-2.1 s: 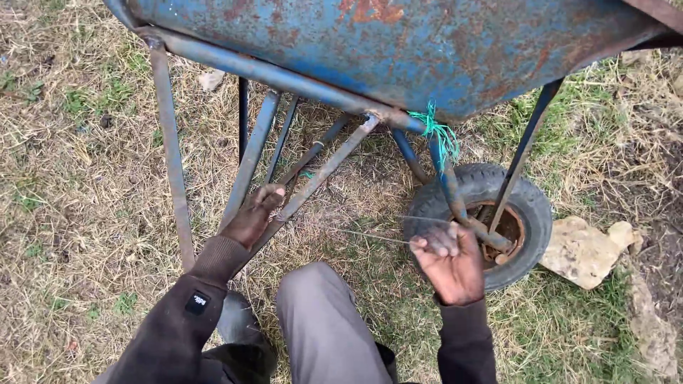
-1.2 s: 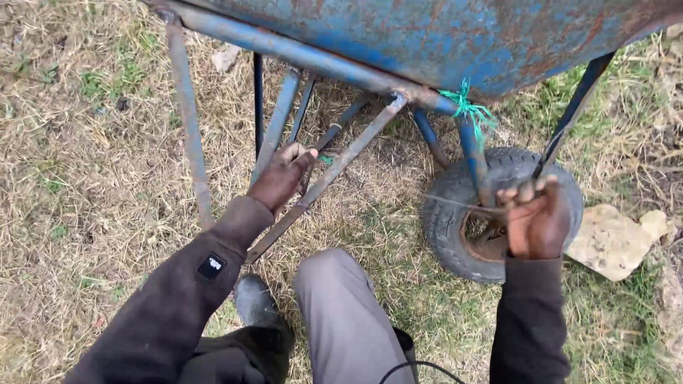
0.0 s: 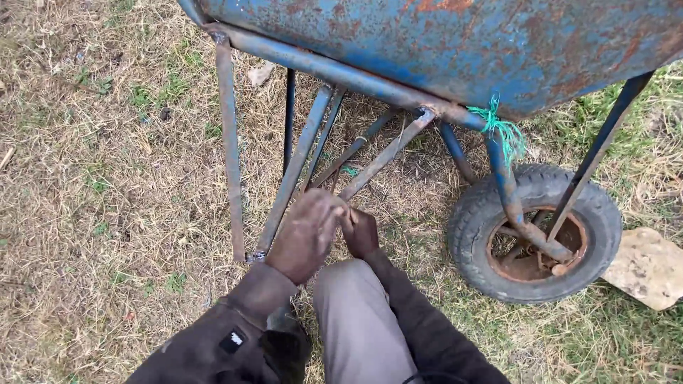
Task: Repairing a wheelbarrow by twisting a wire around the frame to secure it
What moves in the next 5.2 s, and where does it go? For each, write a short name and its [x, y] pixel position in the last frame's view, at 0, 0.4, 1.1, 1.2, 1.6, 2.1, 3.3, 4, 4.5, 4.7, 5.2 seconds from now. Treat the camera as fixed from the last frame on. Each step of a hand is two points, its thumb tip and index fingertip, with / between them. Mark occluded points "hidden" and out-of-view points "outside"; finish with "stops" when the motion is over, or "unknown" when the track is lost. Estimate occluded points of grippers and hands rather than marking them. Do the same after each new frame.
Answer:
thin metal wire: [374, 176] [365, 164] [348, 187] [341, 191] [337, 204] [334, 195] [336, 203] [354, 213] [363, 215] [419, 150] [395, 240]
left hand: [336, 215]/[344, 210] [339, 187]/[344, 191] [315, 192]/[322, 189] [307, 200]/[319, 194] [312, 204]/[319, 205] [307, 206]/[304, 210] [309, 206]/[317, 221] [319, 192]/[323, 190] [321, 210]/[326, 194] [320, 194]/[324, 187] [341, 182]/[335, 188]
right hand: [346, 211]/[347, 224] [344, 185]/[350, 184] [373, 147]/[363, 153] [369, 172]/[363, 177] [329, 220]/[320, 204] [326, 222]/[322, 204] [323, 230]/[336, 219] [395, 250]/[382, 262] [431, 257]/[399, 251] outside [370, 232]/[363, 229]

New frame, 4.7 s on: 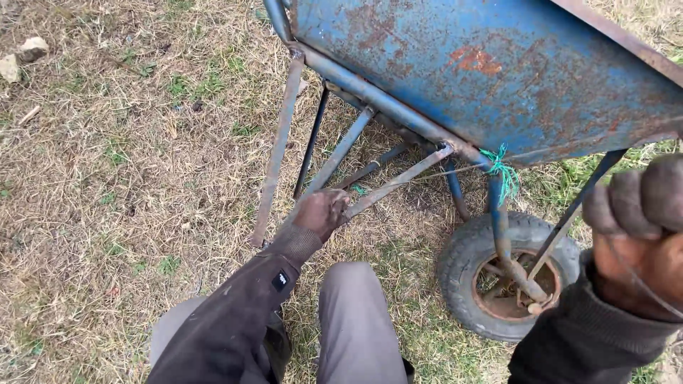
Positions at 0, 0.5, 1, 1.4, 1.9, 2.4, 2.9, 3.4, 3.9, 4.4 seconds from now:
thin metal wire: [448, 173] [399, 256] [360, 216] [351, 214] [332, 188] [364, 201] [343, 224] [375, 231] [397, 112] [383, 195]
left hand: [341, 201]/[345, 197] [358, 197]/[350, 202] [356, 196]/[352, 194] [343, 214]/[347, 202] [336, 211]/[336, 213] [339, 212]/[338, 213] [337, 212]/[333, 221] [335, 214]/[334, 211] [350, 207]/[350, 207] [350, 208]/[349, 213]
right hand: outside/[649, 135] [384, 241]/[376, 239] [389, 211]/[390, 223] [377, 211]/[379, 239] [320, 160]/[325, 182] [363, 242]/[354, 240] [358, 215]/[353, 212] [444, 234]/[446, 257] [418, 86]/[416, 117] [382, 254]/[384, 238]

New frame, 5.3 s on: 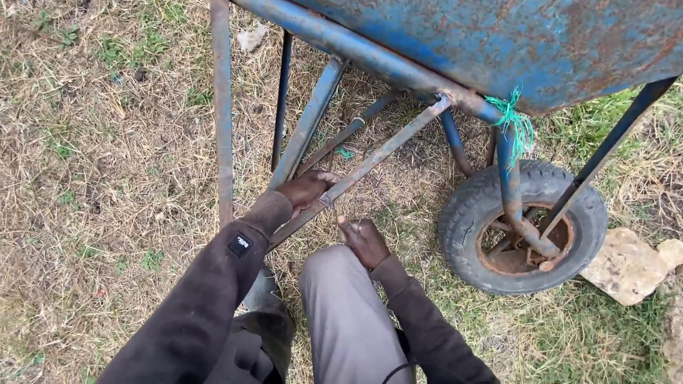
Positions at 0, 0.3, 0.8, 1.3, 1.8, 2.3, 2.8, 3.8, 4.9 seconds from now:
thin metal wire: [333, 208] [326, 204] [332, 205] [329, 212] [338, 219] [332, 176] [334, 174] [318, 197] [323, 182]
left hand: [328, 185]/[335, 178] [322, 188]/[328, 181] [323, 204]/[316, 193] [324, 224]/[322, 219] [381, 361]/[365, 353] [340, 178]/[335, 163] [317, 193]/[312, 187] [299, 187]/[302, 198] [326, 182]/[317, 196]
right hand: [340, 216]/[352, 245] [323, 208]/[330, 223] [336, 218]/[334, 216] [356, 225]/[341, 247] [369, 232]/[367, 238] [340, 160]/[341, 170] [357, 162]/[361, 155] [318, 209]/[314, 197] [324, 147]/[313, 147]

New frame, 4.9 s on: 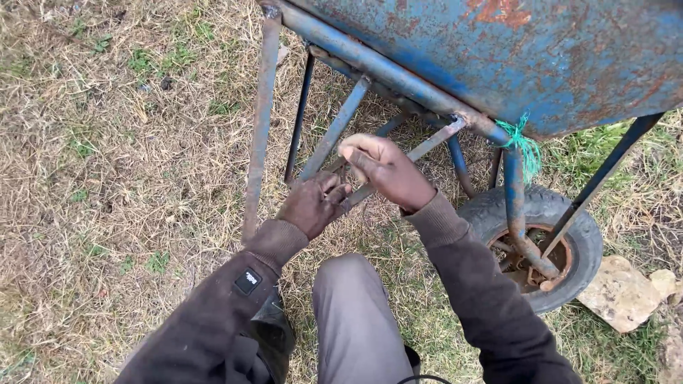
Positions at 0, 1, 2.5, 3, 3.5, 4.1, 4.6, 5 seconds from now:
thin metal wire: [346, 183] [349, 201] [338, 212] [348, 215] [341, 210] [338, 205] [348, 206] [342, 207]
left hand: [347, 185]/[336, 198] [339, 195]/[343, 198] [324, 198]/[334, 201] [334, 205]/[327, 194] [329, 199]/[327, 203] [340, 209]/[327, 226] [338, 192]/[332, 194] [338, 199]/[335, 201]
right hand: [352, 150]/[341, 150] [386, 193]/[396, 173] [337, 231]/[341, 247] [341, 242]/[340, 248] [346, 225]/[338, 231] [318, 215]/[313, 220] [368, 215]/[366, 223] [341, 212]/[341, 204]

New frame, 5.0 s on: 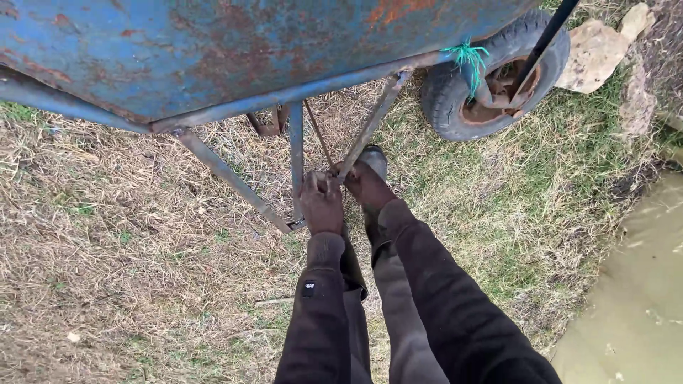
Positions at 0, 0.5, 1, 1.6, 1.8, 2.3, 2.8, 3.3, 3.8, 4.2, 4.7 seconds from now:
thin metal wire: [336, 178] [333, 176] [335, 174] [338, 178] [334, 179] [337, 186] [349, 196] [360, 192] [335, 167] [334, 168] [339, 175]
left hand: [331, 180]/[330, 182] [324, 176]/[318, 176] [327, 176]/[327, 180] [330, 179]/[332, 184] [332, 177]/[332, 182] [333, 184]/[334, 190] [350, 180]/[354, 188] [338, 186]/[336, 186] [331, 168]/[331, 166] [326, 172]/[324, 167] [336, 181]/[322, 176]
right hand: [338, 179]/[332, 168] [338, 173]/[331, 164] [354, 166]/[343, 150] [333, 185]/[342, 181] [333, 182]/[342, 183] [345, 195]/[352, 196] [355, 201]/[354, 204] [390, 201]/[385, 203] [327, 155]/[320, 154] [330, 148]/[324, 145] [343, 179]/[348, 180]

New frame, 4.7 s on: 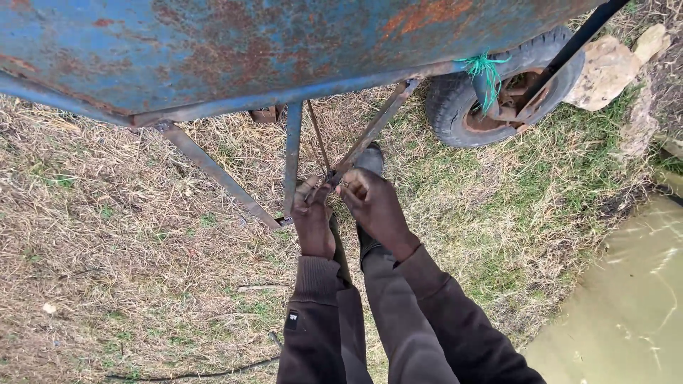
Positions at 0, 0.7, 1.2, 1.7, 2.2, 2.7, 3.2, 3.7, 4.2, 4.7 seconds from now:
thin metal wire: [333, 181] [331, 188] [341, 192] [339, 192] [342, 203] [354, 200] [327, 177] [326, 176] [337, 179] [333, 187]
left hand: [329, 186]/[315, 179] [329, 192]/[329, 194] [333, 187]/[340, 195] [328, 196]/[336, 197] [335, 191]/[345, 191] [333, 198]/[334, 192] [325, 181]/[323, 170] [322, 177]/[323, 173] [330, 187]/[332, 184] [329, 193]/[331, 188]
right hand: [336, 186]/[342, 187] [338, 216]/[345, 225] [350, 219]/[362, 222] [363, 179]/[358, 177] [351, 224]/[345, 249] [387, 220]/[375, 203] [345, 156]/[327, 156] [326, 163]/[324, 163] [351, 176]/[352, 172] [330, 197]/[326, 190]

